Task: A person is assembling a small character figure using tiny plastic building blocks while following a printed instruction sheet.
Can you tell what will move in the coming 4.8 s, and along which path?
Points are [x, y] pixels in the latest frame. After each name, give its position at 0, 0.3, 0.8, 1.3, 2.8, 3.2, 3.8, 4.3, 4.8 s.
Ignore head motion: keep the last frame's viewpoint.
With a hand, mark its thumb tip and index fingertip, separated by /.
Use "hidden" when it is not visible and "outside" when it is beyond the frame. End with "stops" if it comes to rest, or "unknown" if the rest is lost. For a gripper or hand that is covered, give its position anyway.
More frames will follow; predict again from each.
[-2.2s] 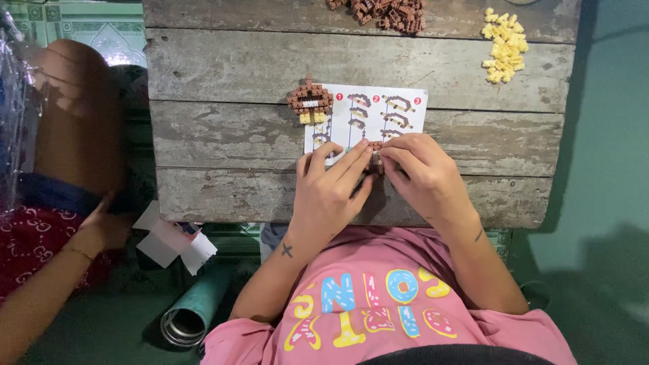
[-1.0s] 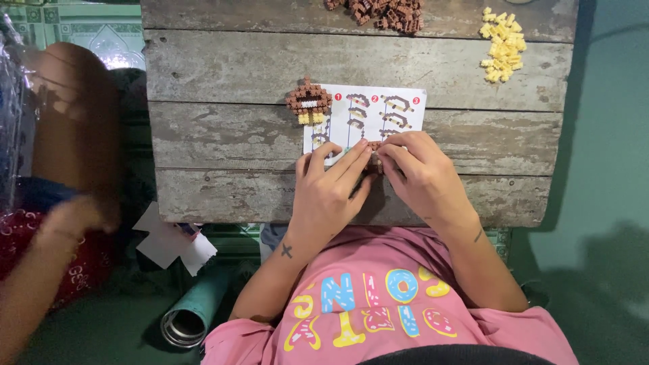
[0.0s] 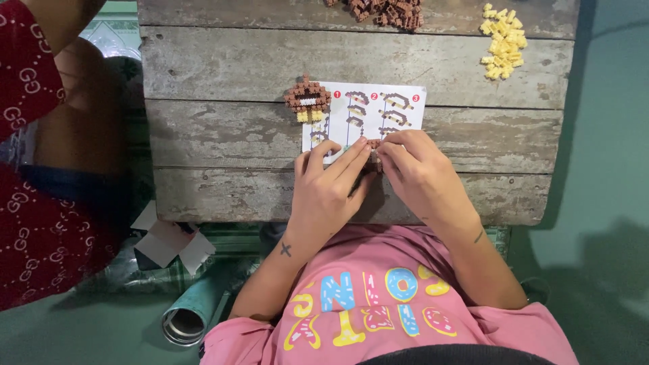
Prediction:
brown and yellow block figure: [307, 100] [307, 100] [307, 100] [307, 100] [307, 100] [308, 100] [328, 116] [324, 118] [351, 134]
small brown block assembly: [374, 155] [374, 156] [375, 155] [374, 155] [377, 152] [402, 144] [403, 143] [403, 142] [391, 142]
left hand: [371, 172]/[370, 147] [371, 173]/[370, 148] [369, 173]/[370, 148] [369, 174]/[371, 148] [347, 164]/[358, 150] [306, 125]/[290, 78] [329, 134]/[316, 100] [326, 140]/[309, 104] [349, 154]/[335, 117]
right hand: [385, 152]/[385, 150] [385, 153]/[384, 149] [385, 152]/[385, 149] [386, 156]/[383, 151] [384, 162]/[372, 160] [398, 153]/[390, 148] [401, 152]/[394, 149] [401, 150]/[393, 148] [392, 146]/[385, 145]

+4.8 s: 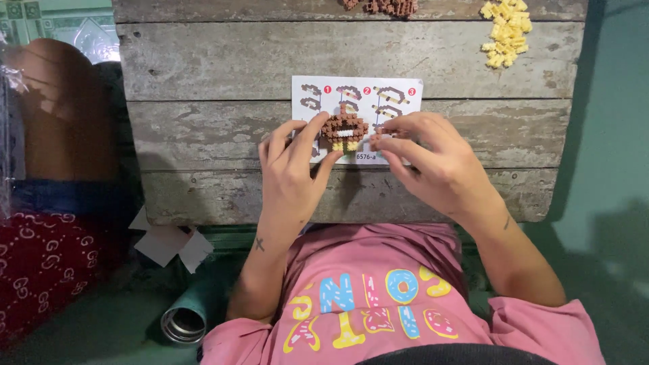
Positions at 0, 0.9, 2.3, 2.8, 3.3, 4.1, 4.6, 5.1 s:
brown and yellow block figure: [344, 131] [335, 134] [354, 127] [370, 137] [372, 158] [373, 160] [365, 157] [303, 121]
small brown block assembly: [383, 141] [344, 132] [364, 127] [377, 137] [374, 163] [373, 164] [365, 154] [303, 117]
left hand: [341, 153]/[324, 115] [333, 148]/[328, 129] [343, 148]/[334, 124] [374, 164]/[356, 131] [372, 176]/[357, 142] [368, 180]/[353, 132] [354, 172]/[348, 133] [302, 136]/[291, 105]
right hand: [384, 145]/[377, 144] [341, 136]/[336, 118] [369, 139]/[370, 116] [379, 150]/[393, 128] [381, 171]/[398, 134] [382, 174]/[389, 143] [401, 156]/[396, 127] [392, 153]/[392, 128]

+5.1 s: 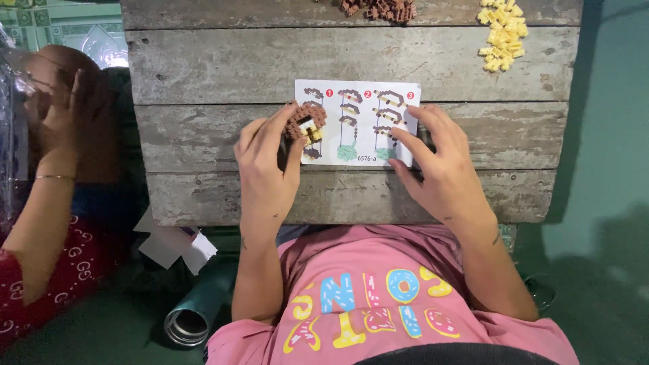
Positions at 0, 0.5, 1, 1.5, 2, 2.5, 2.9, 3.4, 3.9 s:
tiny yellow brick: hidden hidden hidden [483, 53] [388, 175] hidden hidden hidden [362, 153]
tiny yellow brick: hidden hidden hidden hidden hidden hidden [491, 49] [401, 144] [372, 152]
left hand: [304, 139]/[294, 109] [299, 139]/[288, 110] [299, 140]/[292, 110] [320, 132]/[328, 126] [382, 182]/[393, 170] [362, 162]/[365, 159] [357, 161]/[361, 159] [354, 160]/[359, 155] [356, 157]/[360, 154]
right hand: [393, 155]/[393, 130] [391, 157]/[392, 130] [464, 111]/[464, 91] [485, 53]/[495, 51] [393, 177]/[389, 173] [497, 53]/[497, 48] [500, 52]/[496, 45] [412, 145]/[406, 144] [386, 150]/[379, 153]

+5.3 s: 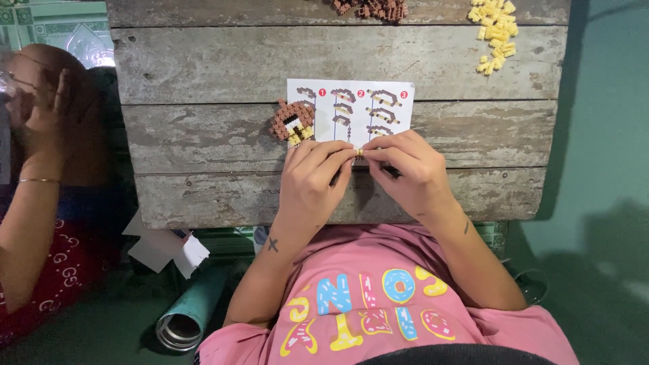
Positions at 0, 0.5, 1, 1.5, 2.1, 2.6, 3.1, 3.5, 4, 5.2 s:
tiny yellow brick: hidden hidden [484, 67] [455, 74] [447, 81] [411, 116] [374, 151] [367, 151] hidden [374, 147]
tiny yellow brick: hidden hidden hidden hidden [450, 93] [436, 100] [436, 100] [436, 100] [436, 100] [382, 146]
right hand: [373, 152]/[368, 156] [370, 154]/[368, 156] [497, 65]/[486, 57] [467, 80]/[460, 73] [465, 83]/[449, 81] [424, 136]/[420, 132] [386, 154]/[382, 155] [376, 151]/[373, 153] [378, 153]/[373, 155] [391, 146]/[384, 147]

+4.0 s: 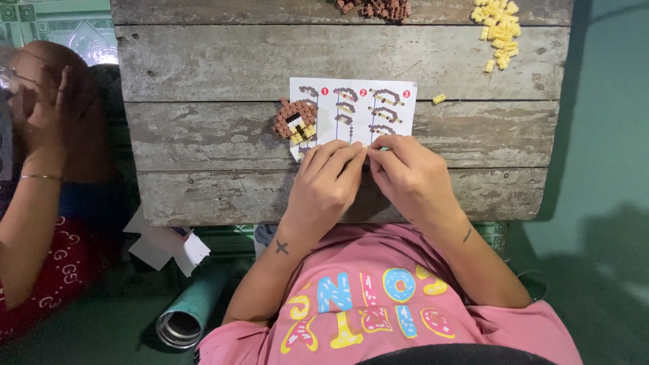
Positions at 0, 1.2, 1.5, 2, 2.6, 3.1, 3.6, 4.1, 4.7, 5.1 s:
tiny yellow brick: hidden [373, 146] [373, 146] [374, 146] [376, 147] [365, 158] [366, 152] [364, 149] [365, 150] hidden
tiny yellow brick: hidden [377, 146] [376, 146] [377, 146] [381, 147] [369, 162] [370, 158] [368, 155] [368, 156] hidden
tiny yellow brick: [438, 99] [385, 145] [381, 146] [381, 146] [387, 148] [373, 166] [373, 163] [371, 161] [371, 162] hidden
tiny brown brick: hidden hidden hidden hidden hidden hidden [374, 107] [370, 124] [369, 122] [366, 131]
left hand: [360, 160]/[365, 149] [357, 160]/[367, 146] [357, 160]/[367, 145] [357, 159]/[369, 145] [359, 160]/[365, 149] [373, 167]/[363, 156] [367, 166]/[359, 153] stops
right hand: [380, 152]/[376, 154] [394, 146]/[387, 147] [388, 145]/[384, 145] [388, 147]/[383, 146] [392, 114]/[393, 109] [386, 1]/outside [387, 103]/[373, 108] [378, 123]/[370, 120] [375, 128]/[373, 124] [367, 131]/[368, 127]

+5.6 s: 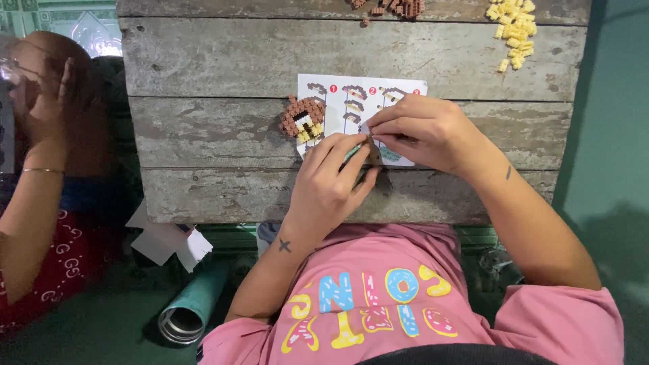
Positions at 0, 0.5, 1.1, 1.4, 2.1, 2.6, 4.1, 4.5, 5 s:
tiny yellow brick: hidden hidden hidden [378, 163] [383, 161] hidden [389, 154] stops
tiny brown brick: hidden hidden hidden [374, 5] [382, 129] [365, 144] hidden hidden hidden
tiny brown brick: hidden hidden hidden hidden hidden hidden hidden [388, 6] [380, 127]
left hand: [374, 165]/[368, 146] [374, 165]/[368, 146] [376, 164]/[363, 161] [381, 166]/[370, 149] [371, 164]/[367, 144] [361, 153]/[360, 146] stops
right hand: [373, 134]/[373, 133] [374, 135]/[374, 133] [374, 83]/[390, 81] [390, 2]/[390, 8] [391, 133]/[395, 129] [376, 144]/[372, 140] [405, 15]/[398, 7] [396, 6]/[406, 8] [392, 128]/[392, 127]

